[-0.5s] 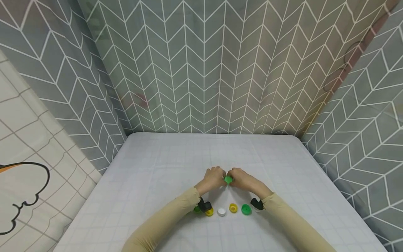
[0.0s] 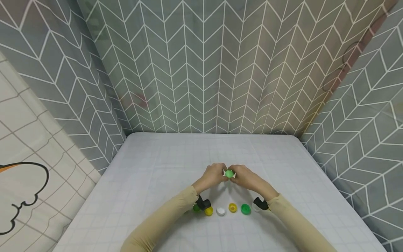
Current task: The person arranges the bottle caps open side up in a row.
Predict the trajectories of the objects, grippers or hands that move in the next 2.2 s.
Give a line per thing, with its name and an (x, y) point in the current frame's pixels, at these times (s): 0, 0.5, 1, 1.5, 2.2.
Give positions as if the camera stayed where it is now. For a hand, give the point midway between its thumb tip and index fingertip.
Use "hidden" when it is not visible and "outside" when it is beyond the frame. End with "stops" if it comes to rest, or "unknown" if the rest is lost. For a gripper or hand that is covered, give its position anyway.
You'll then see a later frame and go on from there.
light green bottle cap: (229, 174) (234, 172) (237, 171) (238, 174) (263, 181)
left hand: (227, 177) (233, 176) (238, 172) (238, 179) (262, 186)
right hand: (228, 178) (234, 174) (236, 173) (238, 177) (264, 185)

